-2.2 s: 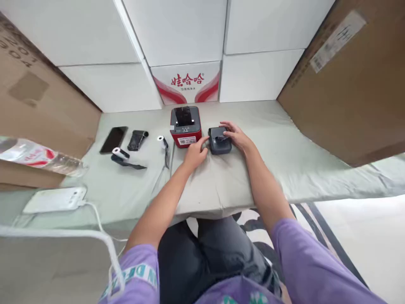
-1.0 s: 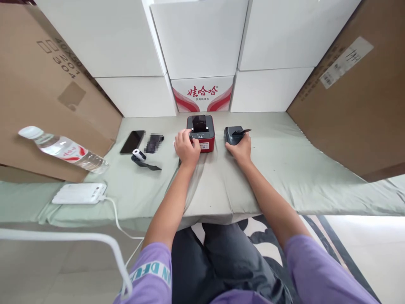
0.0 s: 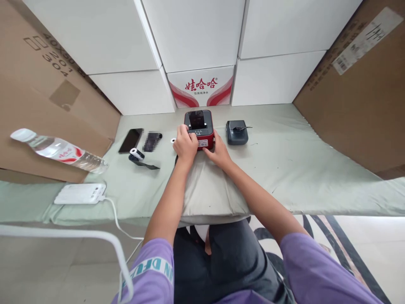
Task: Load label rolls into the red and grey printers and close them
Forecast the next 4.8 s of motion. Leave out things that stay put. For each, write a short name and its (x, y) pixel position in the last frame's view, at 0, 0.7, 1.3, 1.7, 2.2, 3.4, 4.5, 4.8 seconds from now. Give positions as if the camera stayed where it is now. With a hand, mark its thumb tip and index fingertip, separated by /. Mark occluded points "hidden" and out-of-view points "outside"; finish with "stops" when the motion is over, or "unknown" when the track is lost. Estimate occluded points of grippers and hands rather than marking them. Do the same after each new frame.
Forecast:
red label printer: (199, 129) (200, 129) (199, 130) (200, 131) (200, 130) (209, 142) stops
black and white label roll: (137, 155) (137, 155) (137, 155) (137, 155) (137, 155) (137, 155) (138, 155) (143, 112)
black label roll: hidden hidden hidden (198, 118) (198, 118) (206, 133) (168, 144) (168, 144)
left hand: (189, 134)/(189, 130) (190, 134)/(188, 128) (189, 134)/(185, 125) (189, 134)/(186, 126) (190, 133)/(184, 128) (206, 135)/(206, 133) (143, 157)/(138, 153) (142, 109)/(142, 113)
right hand: (202, 149)/(210, 128) (203, 148)/(210, 129) (201, 148)/(210, 128) (202, 148)/(210, 129) (201, 146)/(210, 126) (226, 141)/(224, 133) stops

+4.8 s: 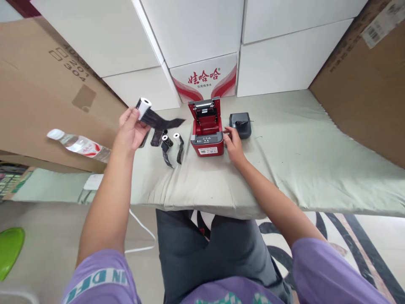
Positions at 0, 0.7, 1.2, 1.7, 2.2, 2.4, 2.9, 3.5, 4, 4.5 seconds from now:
red label printer: (208, 136) (208, 136) (207, 135) (207, 136) (207, 135) (208, 135) (206, 135) (206, 135) (207, 134) (205, 117)
black and white label roll: (143, 110) (207, 128) (207, 134) (207, 134) hidden hidden hidden hidden hidden hidden
left hand: (141, 108)/(143, 111) (206, 132)/(207, 126) (199, 111)/(201, 106) (199, 110)/(200, 101) (198, 123)/(200, 132) (198, 121)/(200, 131) (193, 126)/(196, 117) (193, 129)/(196, 119) (191, 130)/(194, 125) (195, 126)/(197, 117)
right hand: (224, 134)/(222, 128) (223, 133)/(221, 128) (223, 134)/(222, 128) (222, 134)/(222, 128) (223, 133)/(222, 127) (222, 135)/(219, 124) (219, 135)/(217, 123) (219, 134)/(217, 129) (212, 145)/(218, 127) (206, 138)/(216, 114)

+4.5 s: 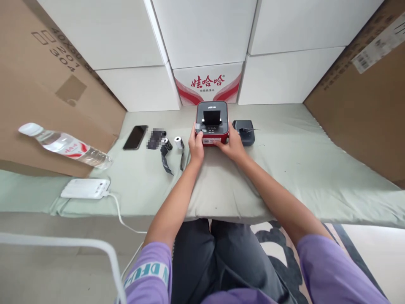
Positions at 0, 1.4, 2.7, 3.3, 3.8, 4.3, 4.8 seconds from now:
small grey printer: (244, 133) (243, 152) stops
black label roll: hidden hidden (243, 150) (242, 146) (244, 137) (145, 139) (139, 166)
left hand: (201, 132)/(203, 123) (226, 161)/(234, 154) (221, 154)/(229, 153) (222, 155)/(230, 154) (224, 155)/(231, 155) unknown
right hand: (211, 144)/(222, 121) (233, 164)/(250, 148) (255, 156)/(261, 132) (248, 147)/(243, 146) (246, 144)/(244, 139) (133, 142)/(140, 140) (134, 155)/(136, 147)

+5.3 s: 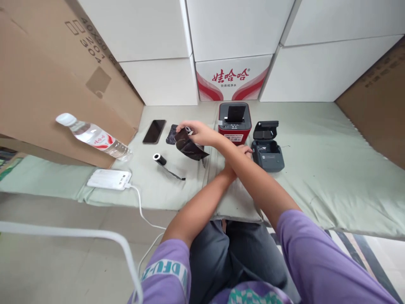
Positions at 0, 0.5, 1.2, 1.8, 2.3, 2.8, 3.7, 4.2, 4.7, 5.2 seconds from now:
small grey printer: (268, 153) (268, 153) (268, 153) (268, 153) (268, 153) (268, 153) (266, 156) (267, 155) (268, 150) (272, 130)
black label roll: (185, 133) (220, 138) (269, 145) (268, 141) (270, 142) (267, 143) hidden hidden hidden hidden
left hand: (247, 153)/(252, 154) (245, 153)/(251, 154) (244, 155)/(249, 154) (263, 160)/(266, 159) (264, 161)/(265, 160) (261, 160)/(263, 158) (248, 155)/(261, 149) (247, 155)/(261, 145) (245, 151)/(255, 141) (231, 140)/(224, 124)

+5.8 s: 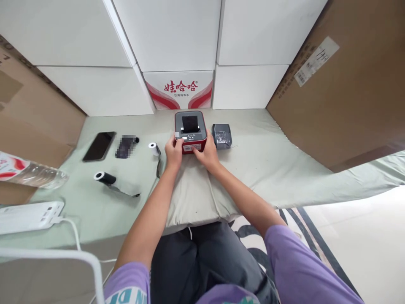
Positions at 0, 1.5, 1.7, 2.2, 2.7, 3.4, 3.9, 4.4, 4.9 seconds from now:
red label printer: (190, 132) (189, 140) stops
black and white label roll: hidden (188, 131) (188, 131) (186, 135) (148, 112) (137, 157) stops
white label roll with black tail: (154, 149) (154, 149) (154, 149) (154, 149) (154, 149) (154, 149) (150, 130) (188, 130) (190, 135)
right hand: (193, 148)/(205, 127) (188, 154)/(202, 131) stops

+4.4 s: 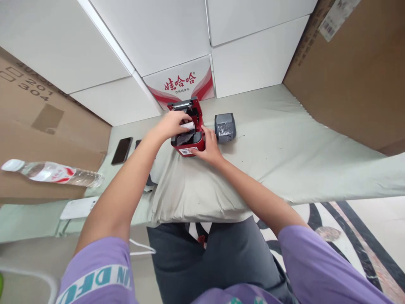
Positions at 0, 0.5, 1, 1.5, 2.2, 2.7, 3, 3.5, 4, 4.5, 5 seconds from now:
small grey printer: (225, 127) (225, 127) (225, 127) (225, 127) (225, 127) (225, 127) (225, 127) (225, 127) (225, 127) (224, 126) (222, 156)
left hand: (188, 130)/(192, 122) (197, 127)/(193, 134) (182, 135)/(185, 136) (185, 109)/(190, 116) (184, 133)/(187, 129) (184, 134)/(184, 126) (179, 139)/(171, 125) (181, 140)/(174, 127) (186, 142)/(172, 123) (191, 144)/(170, 124) (207, 154)/(210, 150)
right hand: (188, 150)/(200, 125) (188, 150)/(199, 125) (188, 150)/(200, 125) (187, 151)/(205, 122) (188, 150)/(198, 124) (188, 150)/(198, 125) (189, 149)/(201, 123) (192, 148)/(203, 123) (189, 145)/(201, 121) (211, 134)/(232, 113) (216, 169)/(235, 141)

